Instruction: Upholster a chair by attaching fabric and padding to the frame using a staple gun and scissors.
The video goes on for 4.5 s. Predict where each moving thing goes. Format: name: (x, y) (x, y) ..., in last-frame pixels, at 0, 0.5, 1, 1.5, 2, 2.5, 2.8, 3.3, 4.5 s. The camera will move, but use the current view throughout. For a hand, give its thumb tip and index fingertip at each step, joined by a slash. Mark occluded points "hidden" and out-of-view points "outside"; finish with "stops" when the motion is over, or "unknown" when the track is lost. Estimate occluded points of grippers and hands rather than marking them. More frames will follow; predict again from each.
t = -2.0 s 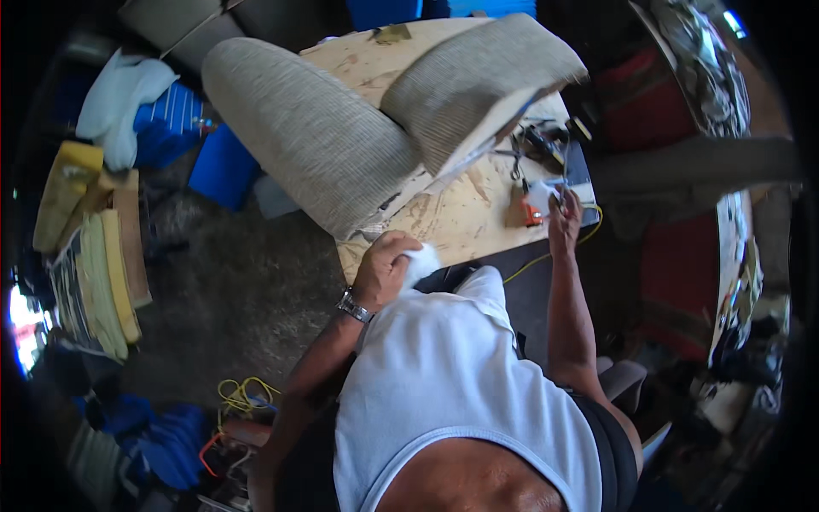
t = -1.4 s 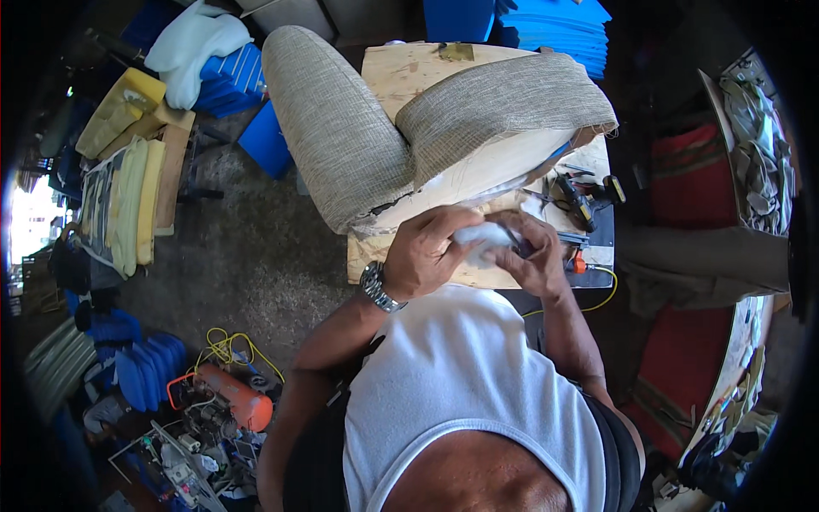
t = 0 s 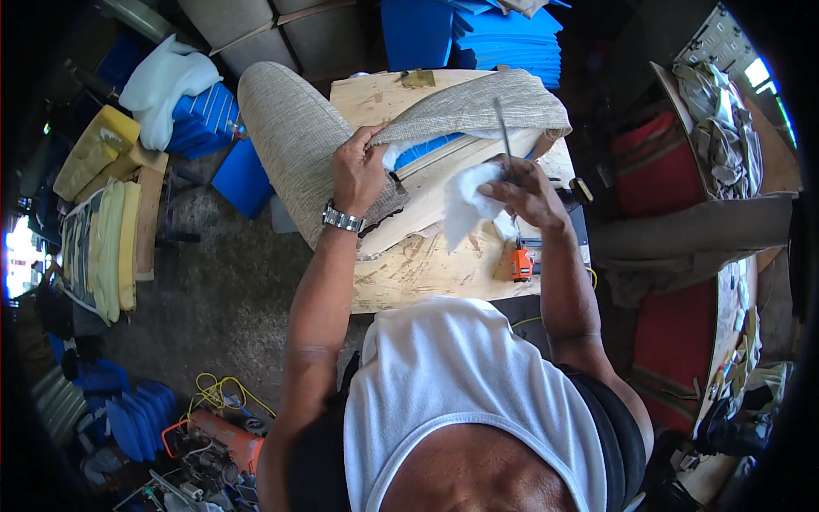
wad of white padding: (473, 196) (436, 182) (425, 181) (434, 195) hidden hidden hidden hidden (405, 181)
green-handled screwdriver: (507, 147) (427, 117) (474, 184) (479, 189) (471, 175) (473, 185) (474, 191) hidden (459, 193)
left hand: (381, 144)/(384, 129) (410, 157)/(401, 142) (403, 159)/(393, 143) (413, 193)/(407, 170) (427, 223)/(429, 198) (435, 211)/(434, 189) (432, 218)/(431, 199) (433, 220)/(432, 206) (384, 172)/(372, 168)
right hand: (480, 187)/(480, 182) (443, 159)/(460, 138) (506, 226)/(498, 197) (502, 206)/(489, 183) (487, 197)/(471, 184) (482, 191)/(477, 182) (497, 203)/(478, 180) (493, 182)/(479, 171) (495, 220)/(479, 199)

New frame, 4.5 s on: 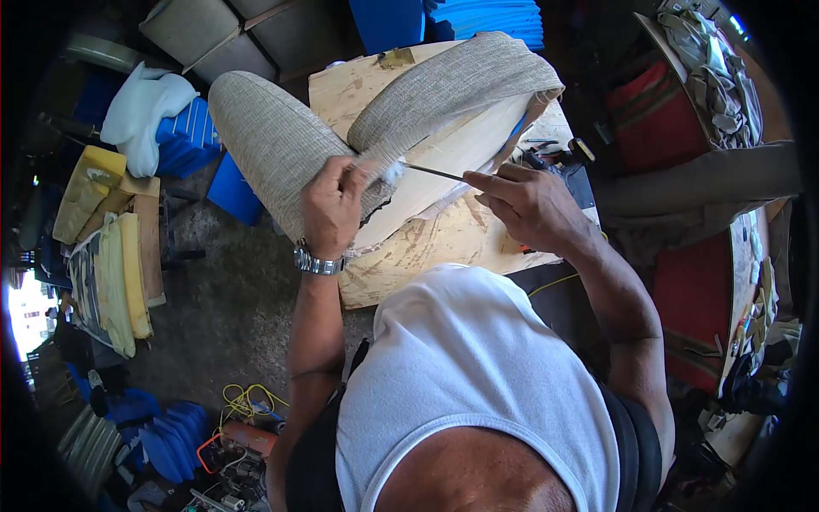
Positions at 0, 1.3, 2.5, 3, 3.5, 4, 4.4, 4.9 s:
beige upholstered chair seat with backrest: (365, 141) (365, 153) (389, 140) (367, 139) (358, 142) (364, 147) (365, 148) (370, 152)
green-handled screwdriver: (450, 177) (463, 193) (481, 202) (464, 224) (442, 252) stops
left hand: (369, 165)/(356, 163) (417, 227)/(403, 233) (393, 227)/(381, 234) (381, 190)/(370, 164) (390, 203)/(370, 149) (386, 188)/(371, 141) (384, 202)/(386, 173) (385, 204)/(383, 160)
right hand: (494, 199)/(474, 179) (493, 228)/(473, 191) (453, 226)/(459, 213) (415, 190)/(417, 206) (406, 168)/(414, 190) (403, 193)/(419, 207) (414, 188)/(446, 181) (402, 218)/(418, 211)

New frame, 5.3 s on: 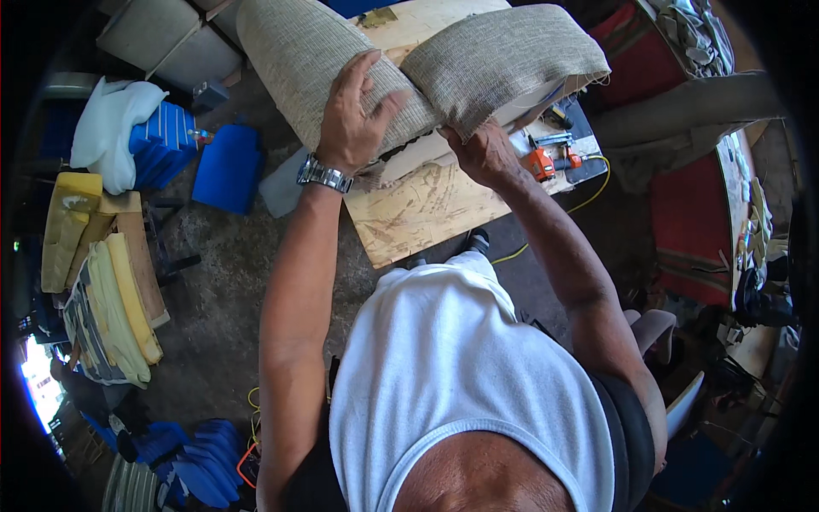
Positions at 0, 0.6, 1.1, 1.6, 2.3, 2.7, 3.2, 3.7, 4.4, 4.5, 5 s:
beige upholstered chair seat with backrest: (409, 83) (410, 68) (412, 65) (411, 66) (413, 76) (423, 79) (422, 77) (414, 93) (404, 80) (409, 78) (410, 87)
left hand: (415, 108)/(389, 56) (433, 128)/(437, 114) (429, 119)/(431, 97) (423, 114)/(418, 83) (421, 120)/(430, 92) (413, 129)/(441, 105) (416, 122)/(443, 99) (449, 145)/(437, 144) (435, 114)/(430, 130) (440, 111)/(432, 128) (423, 113)/(433, 131)
right hand: (446, 133)/(446, 122) (454, 110)/(468, 111) (452, 112)/(469, 117) (452, 104)/(468, 108) (453, 141)/(461, 136) (447, 149)/(446, 135) (437, 133)/(437, 145) (458, 156)/(461, 158) (432, 143)/(436, 135) (441, 145)/(442, 135) (450, 140)/(444, 133)

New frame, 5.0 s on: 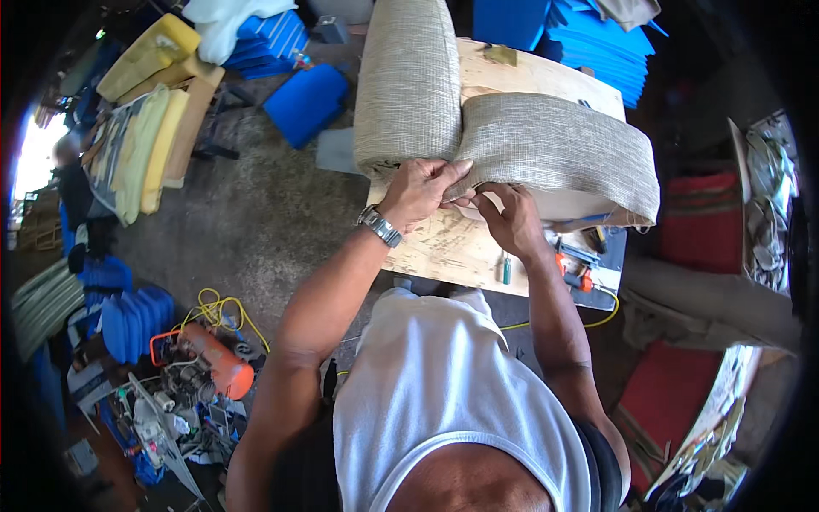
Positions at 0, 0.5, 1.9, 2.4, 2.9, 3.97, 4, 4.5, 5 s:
beige upholstered chair seat with backrest: (473, 134) (475, 136) (478, 128) (495, 140) (494, 134) (528, 143) (529, 144) (497, 155) (484, 159)
orange pneumatic staple gun: (575, 270) (575, 270) (575, 270) (575, 270) (575, 270) (567, 277) (566, 275) (513, 273) (481, 243)
left hand: (467, 164)/(469, 183) (464, 190)/(461, 197) (465, 151)/(477, 100) (463, 155)/(480, 96) (488, 171)/(503, 104) (461, 172)/(504, 118) (461, 171)/(506, 117) (471, 158)/(516, 114) (474, 152)/(515, 109)
right hand: (480, 200)/(480, 190) (494, 206)/(499, 202) (472, 168)/(456, 186) (469, 176)/(456, 185) (468, 171)/(465, 180) (574, 287)/(575, 279) (573, 287)/(574, 279) (485, 286)/(504, 275) (441, 236)/(458, 231)

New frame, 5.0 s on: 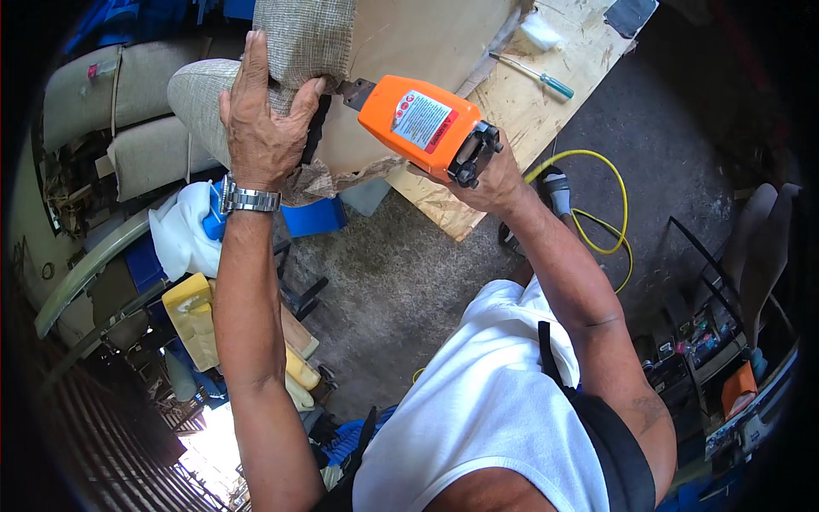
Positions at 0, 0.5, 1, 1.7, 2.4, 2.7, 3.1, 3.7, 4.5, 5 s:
beige upholstered chair seat with backrest: (333, 77) (328, 78) (329, 73) (325, 65) (312, 27) (297, 34) (293, 47) (311, 28) (302, 72) (284, 138)
orange pneumatic staple gun: (420, 124) (399, 125) (405, 129) (392, 126) (623, 131) (616, 11) outside stops
left hand: (320, 88)/(265, 33) (321, 86)/(265, 31) (322, 87)/(266, 35) (251, 76)/(271, 32) (323, 64)/(281, 46) (292, 69)/(277, 61) (285, 91)/(276, 87) (249, 129)/(233, 126) (237, 201)/(237, 210) (210, 282)/(186, 273)
right hand: (421, 166)/(425, 140) (416, 158)/(412, 125) (416, 157)/(416, 135) (409, 159)/(411, 133) (642, 168)/(632, 134) (627, 36)/(618, 25) (566, 25)/(570, 9) outside unknown

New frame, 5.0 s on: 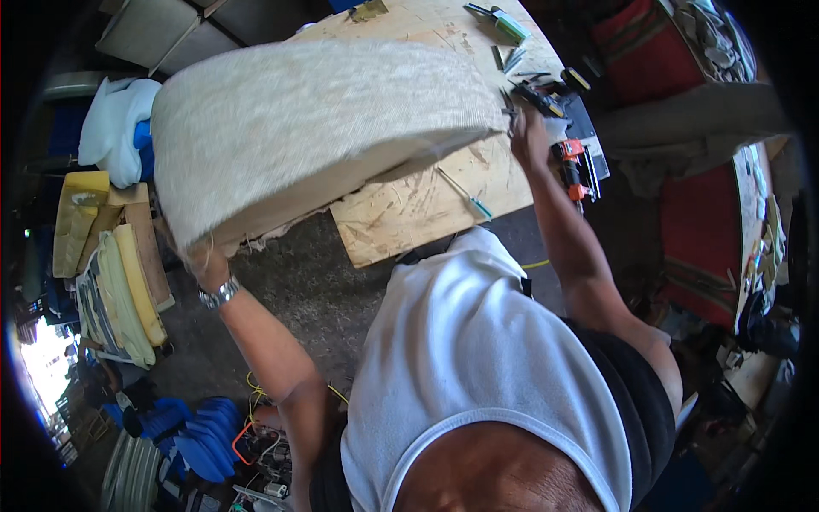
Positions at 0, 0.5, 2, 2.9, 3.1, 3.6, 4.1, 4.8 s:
beige upholstered chair seat with backrest: (326, 134) (320, 158) (346, 185) (364, 187) (352, 202) (356, 210) (403, 144) (439, 132)
green-handled screwdriver: (466, 195) (461, 186) (531, 130) (531, 130) (531, 130) hidden hidden hidden
left hand: (196, 200)/(169, 176) (125, 227)/(90, 203) (153, 265)/(176, 225) (208, 290)/(189, 283) (239, 346)/(223, 341) (265, 325)/(276, 327) (289, 209)/(284, 210) (327, 193)/(349, 191)
right hand: (503, 128)/(513, 122) (468, 211)/(470, 206) (497, 146)/(468, 175) (492, 114)/(493, 115) (487, 29)/(480, 31) (540, 68)/(525, 57) (634, 140)/(632, 122) (692, 134)/(704, 139)

